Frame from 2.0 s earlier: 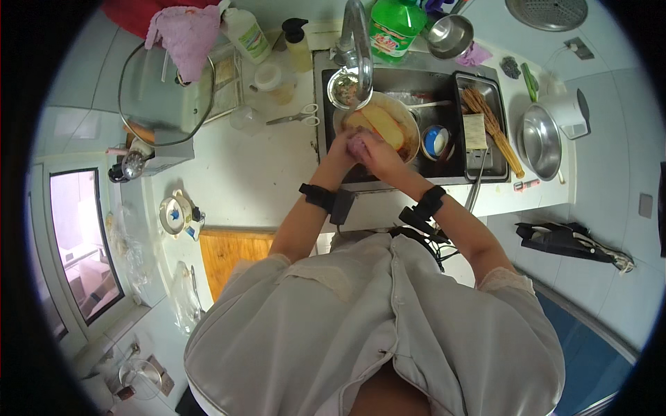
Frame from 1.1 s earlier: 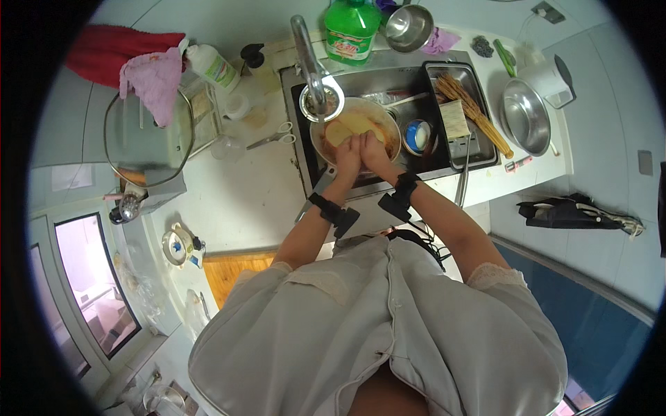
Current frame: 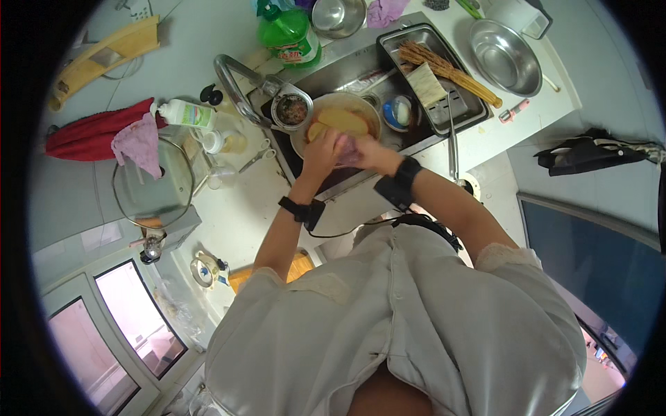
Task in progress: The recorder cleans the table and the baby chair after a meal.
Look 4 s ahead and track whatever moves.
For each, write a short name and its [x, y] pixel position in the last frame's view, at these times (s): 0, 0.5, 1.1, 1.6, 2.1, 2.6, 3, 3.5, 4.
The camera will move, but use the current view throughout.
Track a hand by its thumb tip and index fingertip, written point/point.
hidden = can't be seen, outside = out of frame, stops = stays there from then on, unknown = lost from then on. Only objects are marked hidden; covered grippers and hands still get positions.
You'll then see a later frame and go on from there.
purple striped cleaning cloth: [348, 152] [422, 117] [537, 222] [521, 258] [500, 311] [504, 317] [519, 347] [523, 382] [555, 365]
chrome faucet handle: [270, 84] [270, 84] [269, 89] [249, 78] hidden hidden hidden hidden hidden
left hand: [345, 142]/[342, 135] [337, 75]/[323, 59] [279, 83]/[273, 82] [250, 78]/[251, 72] [316, 51]/[309, 44] [533, 145]/[537, 136] [569, 271]/[570, 272] [573, 318]/[572, 320] [556, 363]/[557, 365]
right hand: [344, 140]/[336, 140] [433, 104]/[427, 103] [547, 221]/[545, 217] [531, 260]/[528, 257] [505, 319]/[504, 318] [516, 327]/[514, 327] [508, 362]/[513, 359] [516, 390]/[523, 388] [554, 372]/[560, 369]

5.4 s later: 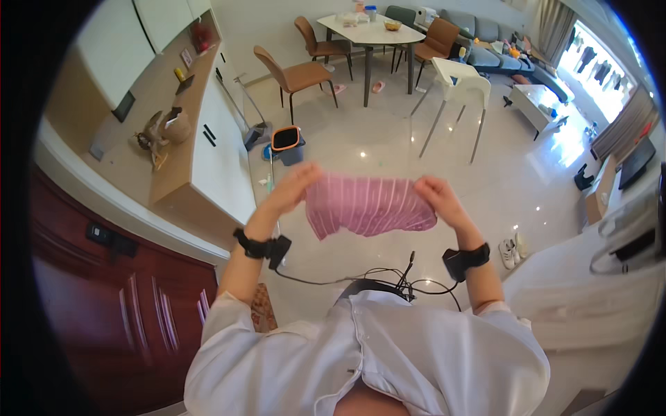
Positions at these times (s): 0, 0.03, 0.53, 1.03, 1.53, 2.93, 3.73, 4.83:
purple striped cleaning cloth: [369, 205] [369, 191] [363, 140] [364, 51] [375, 50] [407, 43] [410, 45] [400, 38]
glass bowl of cooked vegetables: [392, 26] [392, 26] [392, 26] [392, 26] [392, 26] [393, 30] [381, 27] [353, 34]
left hand: [315, 169]/[316, 174] [315, 150]/[318, 154] [340, 117]/[352, 119] [341, 42]/[348, 40] [374, 52]/[375, 53] [389, 39]/[392, 44] [372, 40]/[368, 43] [348, 50]/[349, 54]
right hand: [418, 183]/[414, 191] [421, 168]/[416, 177] [395, 137]/[386, 141] [391, 53]/[389, 45] [375, 50]/[368, 47] [406, 44]/[406, 44] [409, 48]/[407, 45] [398, 38]/[397, 38]

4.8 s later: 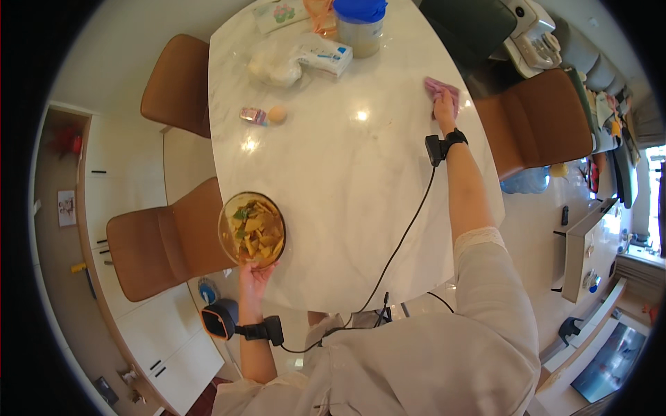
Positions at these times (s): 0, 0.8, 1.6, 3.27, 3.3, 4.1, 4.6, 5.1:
purple striped cleaning cloth: [441, 96] [398, 138] [423, 201] [334, 244] [316, 262] [310, 139] [268, 239] [244, 115]
glass bowl of cooked vegetables: [252, 230] [259, 220] [257, 223] [200, 303] [199, 304] [192, 319] [193, 320] [185, 293]
left hand: [255, 262]/[264, 251] [260, 248]/[273, 241] [260, 247]/[277, 242] [216, 319]/[217, 304] [215, 319]/[216, 304] [215, 338]/[214, 323] [217, 336]/[215, 319] [205, 316]/[202, 300]
right hand: [436, 94]/[436, 89] [392, 150]/[388, 136] [419, 215]/[414, 199] [342, 252]/[336, 241] [321, 273]/[313, 262] [295, 144]/[299, 127] [277, 257]/[263, 246] [234, 130]/[234, 108]

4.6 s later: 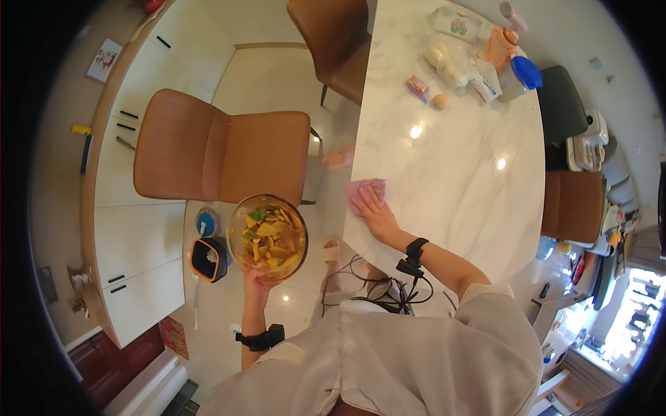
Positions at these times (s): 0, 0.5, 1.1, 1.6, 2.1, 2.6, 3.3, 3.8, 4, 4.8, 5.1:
purple striped cleaning cloth: [366, 196] [390, 84] [391, 102] [425, 159] [407, 190] [461, 273] [386, 275] [499, 287] [468, 270] [402, 259] [465, 257]
glass bowl of cooked vegetables: [267, 238] [269, 205] [261, 167] [274, 149] [294, 143] [299, 159] [299, 193] [308, 195] [310, 199] [294, 199] [283, 193]
left hand: [261, 272]/[261, 252] [258, 243]/[253, 224] [241, 207]/[248, 197] [244, 187]/[252, 184] [252, 172]/[264, 166] [252, 183]/[267, 179] [251, 216]/[266, 212] [256, 211]/[273, 205] [254, 213]/[272, 206] [245, 219]/[261, 210] [241, 215]/[255, 209]
right hand: [365, 215]/[356, 199] [372, 89]/[383, 73] [380, 114]/[382, 92] [411, 169]/[417, 148] [392, 200]/[400, 182] [448, 275]/[460, 265] [385, 285]/[383, 269] [485, 290]/[497, 280] [455, 277]/[464, 262] [404, 271]/[404, 254] [450, 262]/[456, 247]

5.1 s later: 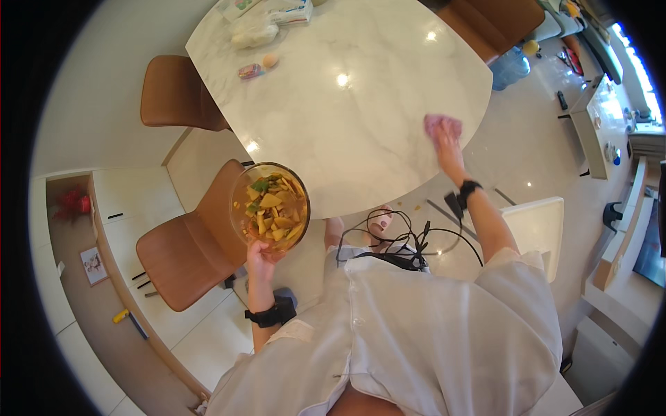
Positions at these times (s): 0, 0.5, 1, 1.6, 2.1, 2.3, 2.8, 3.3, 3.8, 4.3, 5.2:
purple striped cleaning cloth: [442, 129] [347, 186] [316, 220] [465, 322] [461, 272] [466, 264] [513, 278] [489, 248] [480, 268] [506, 241] [504, 272]
glass bowl of cooked vegetables: [270, 207] [261, 198] [262, 195] stops
left hand: [262, 243]/[267, 229] [255, 228]/[262, 217] [257, 210]/[267, 201] [258, 205]/[267, 199] [351, 249]/[353, 240] [410, 259]/[409, 249] [443, 258]/[440, 253] [426, 260]/[423, 254] [403, 253]/[406, 244] [355, 234]/[357, 209] [351, 232]/[361, 206]
right hand: [434, 141]/[429, 127] [354, 195]/[341, 187] [325, 229]/[314, 224] [461, 324]/[465, 321] [462, 274]/[464, 269] [472, 268]/[474, 262] [516, 278]/[517, 273] [484, 248]/[486, 243] [484, 271]/[482, 265] [505, 238]/[505, 235] [506, 271]/[504, 266]

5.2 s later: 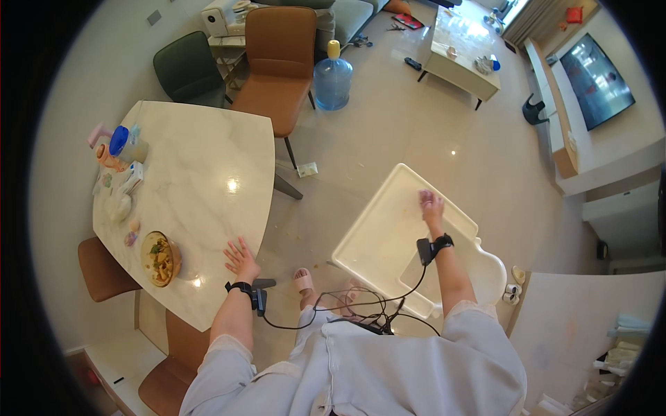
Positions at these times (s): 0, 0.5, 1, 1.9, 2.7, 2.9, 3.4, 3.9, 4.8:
purple striped cleaning cloth: [428, 199] [362, 245] [455, 228] [368, 250] [395, 187] [365, 230] [336, 262] [347, 257] [390, 284]
right hand: [427, 195]/[423, 195] [364, 248]/[360, 242] [457, 229]/[455, 222] [376, 247]/[369, 243] [391, 181]/[389, 182] [360, 227]/[359, 228] [338, 250]/[331, 251] [349, 256]/[352, 257] [399, 278]/[395, 275]

